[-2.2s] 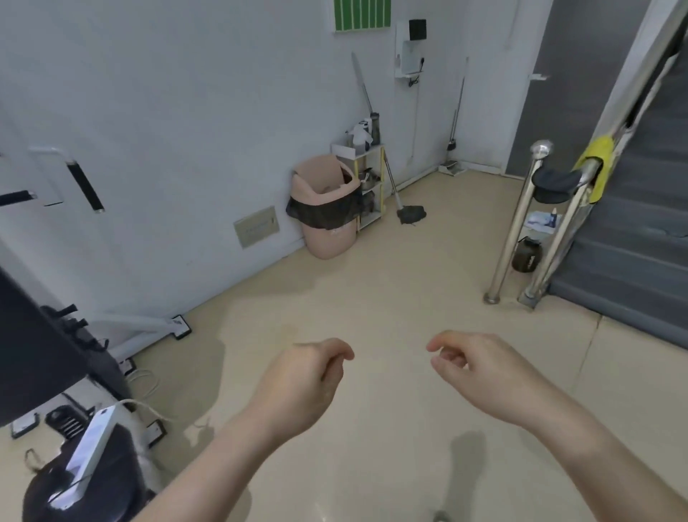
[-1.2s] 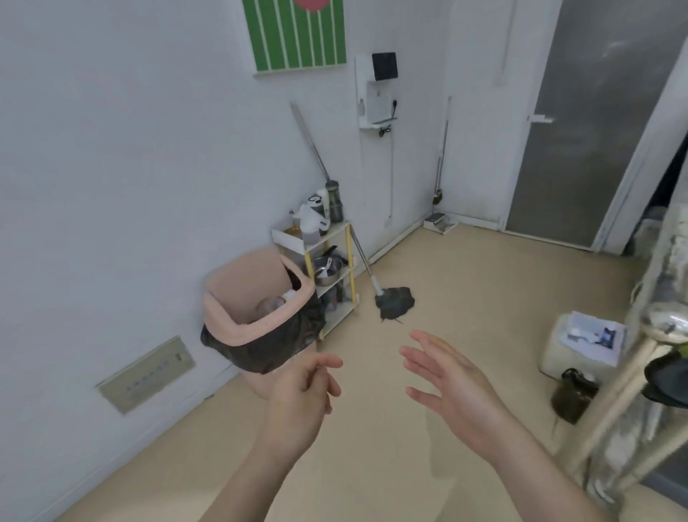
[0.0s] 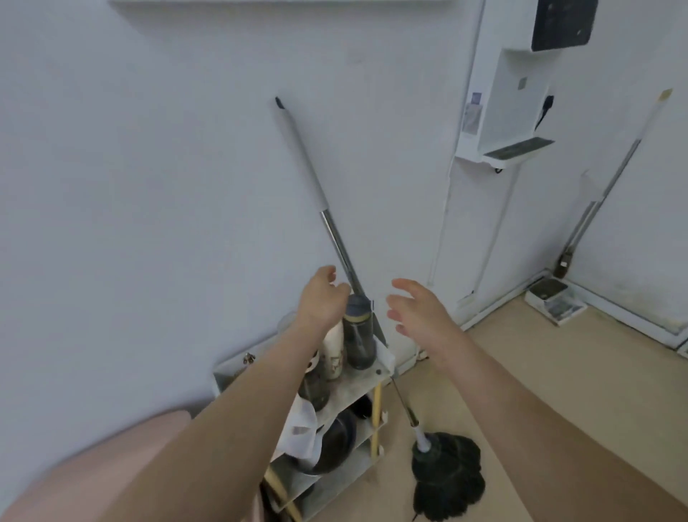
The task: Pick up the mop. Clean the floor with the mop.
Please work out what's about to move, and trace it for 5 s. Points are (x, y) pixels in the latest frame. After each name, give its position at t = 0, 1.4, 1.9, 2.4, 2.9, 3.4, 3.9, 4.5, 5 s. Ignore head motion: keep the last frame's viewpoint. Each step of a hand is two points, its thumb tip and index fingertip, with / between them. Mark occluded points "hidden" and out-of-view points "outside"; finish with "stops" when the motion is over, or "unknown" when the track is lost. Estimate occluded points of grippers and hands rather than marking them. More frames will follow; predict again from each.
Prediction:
grey string mop with metal handle: (380, 334) (376, 401) (243, 359) outside outside outside hidden hidden hidden
left hand: (344, 285)/(331, 268) (430, 292)/(418, 302) (367, 422)/(313, 406) unknown
right hand: (389, 295)/(391, 279) (447, 276)/(418, 259) (327, 521)/(313, 506) unknown

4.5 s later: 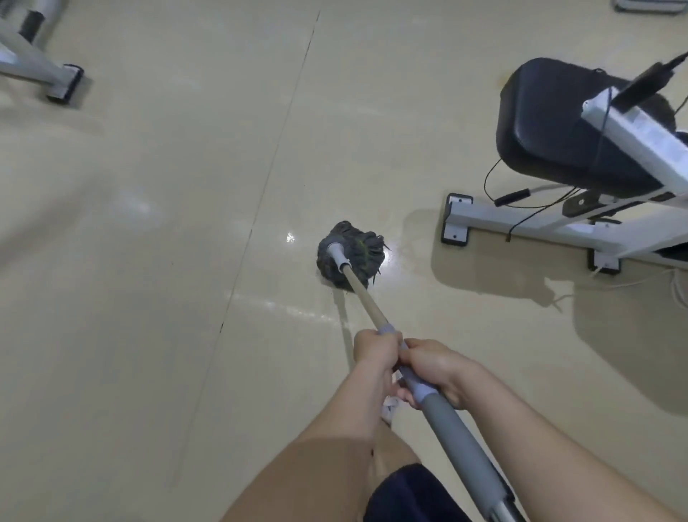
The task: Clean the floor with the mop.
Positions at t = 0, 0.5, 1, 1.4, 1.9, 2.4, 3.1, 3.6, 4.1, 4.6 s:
grey string mop with metal handle: (389, 334) (369, 173) (363, 69) (395, 26) outside outside outside outside outside outside
left hand: (397, 338)/(401, 344) (374, 186)/(378, 186) (365, 77)/(368, 79) (402, 26)/(394, 37) outside outside outside outside outside outside/(593, 9)
right hand: (393, 348)/(391, 364) (370, 188)/(371, 185) (363, 80)/(360, 80) (396, 28)/(395, 30) outside outside outside outside outside outside

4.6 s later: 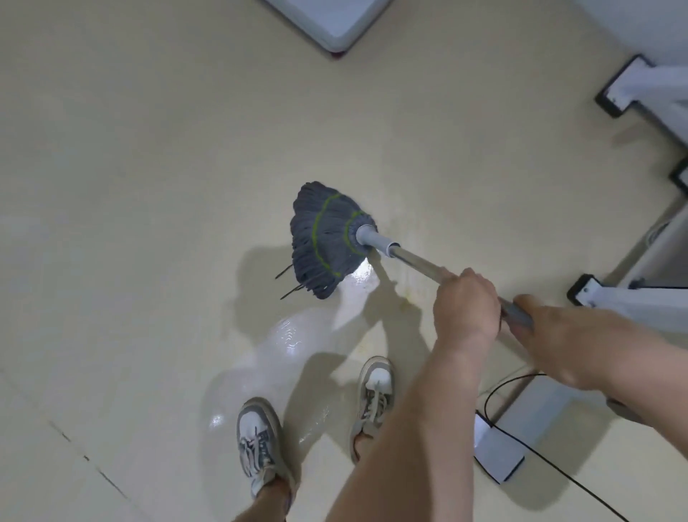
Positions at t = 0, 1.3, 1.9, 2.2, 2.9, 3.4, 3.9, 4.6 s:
grey string mop with metal handle: (514, 313) (250, 185) (418, 218) (304, 140) (154, 54) (339, 165) (412, 227) (65, 297)
left hand: (482, 284)/(474, 289) (249, 173)/(239, 177) (422, 200)/(407, 194) (313, 119)/(305, 123) (158, 42)/(147, 54) (337, 142)/(315, 162) (368, 231)/(396, 219) (70, 304)/(64, 307)
right hand: (520, 315)/(520, 319) (238, 178)/(227, 173) (404, 220)/(399, 225) (287, 144)/(292, 137) (145, 46)/(156, 50) (330, 141)/(336, 160) (414, 222)/(418, 222) (49, 282)/(53, 272)

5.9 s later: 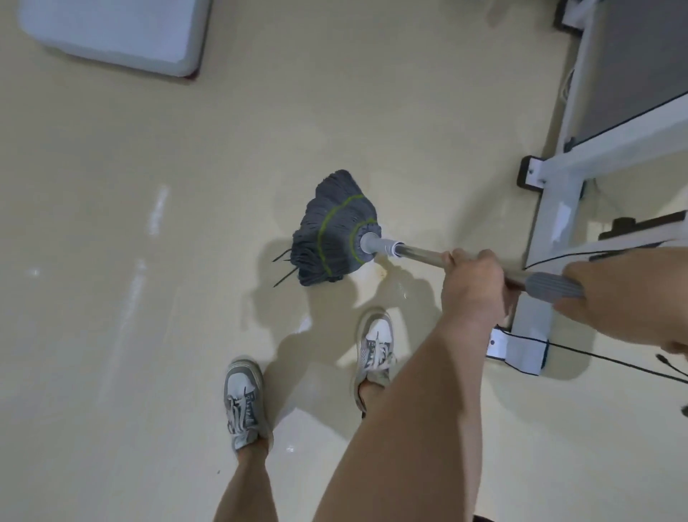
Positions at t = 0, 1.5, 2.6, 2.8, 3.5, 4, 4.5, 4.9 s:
grey string mop with metal handle: (537, 284) (462, 336) (362, 103) (323, 88) (215, 133) (219, 156) (52, 162) outside
left hand: (508, 285)/(487, 271) (450, 289)/(440, 284) (345, 67)/(344, 70) (297, 47)/(298, 58) (195, 131)/(203, 136) (207, 145)/(215, 161) (33, 141)/(48, 157) outside
right hand: (548, 286)/(572, 297) (458, 308)/(447, 319) (347, 71)/(337, 91) (299, 52)/(295, 64) (197, 122)/(196, 134) (207, 145)/(204, 159) (22, 151)/(26, 163) outside

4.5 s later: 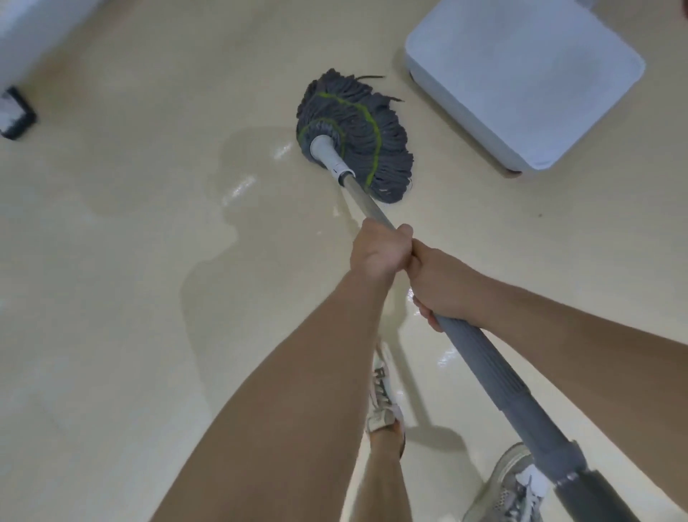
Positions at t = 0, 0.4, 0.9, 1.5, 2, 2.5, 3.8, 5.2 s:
grey string mop with metal handle: (413, 269) (224, 316) (333, 333) (435, 404) outside outside outside outside
left hand: (401, 227)/(386, 233) (212, 296)/(215, 302) (315, 313)/(307, 317) (411, 367)/(393, 366) (208, 483)/(214, 474) outside outside outside
right hand: (415, 266)/(397, 267) (228, 331)/(216, 312) (328, 345)/(326, 349) (427, 432)/(427, 446) outside outside outside outside

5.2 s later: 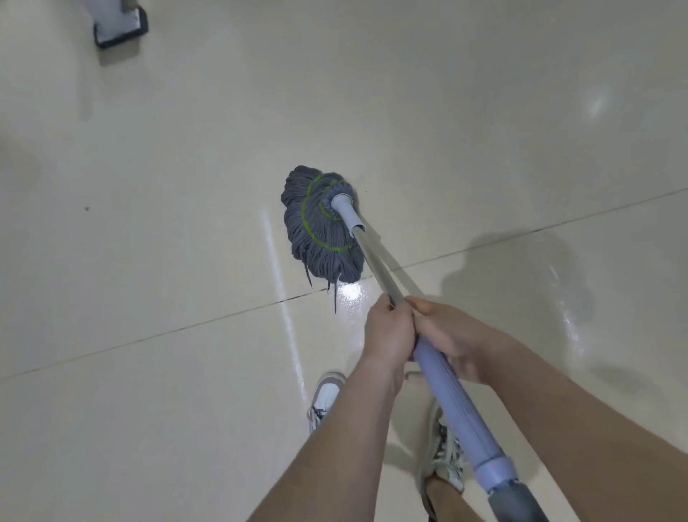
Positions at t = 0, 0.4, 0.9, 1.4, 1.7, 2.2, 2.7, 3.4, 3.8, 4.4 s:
grey string mop with metal handle: (419, 342) (435, 314) (266, 218) (130, 261) (222, 217) (246, 178) (289, 140) (71, 216) (1, 182) outside
left hand: (410, 310)/(416, 311) (425, 292)/(427, 294) (266, 187)/(264, 197) (121, 243)/(126, 251) (203, 195)/(207, 210) (238, 171)/(223, 193) (279, 150)/(248, 186) (56, 207)/(68, 229) (4, 177)/(30, 195) outside
right hand: (402, 329)/(385, 316) (429, 317)/(419, 294) (254, 229)/(249, 214) (130, 273)/(129, 263) (213, 228)/(214, 222) (188, 164)/(229, 175) (264, 125)/(269, 136) (40, 215)/(55, 216) outside outside

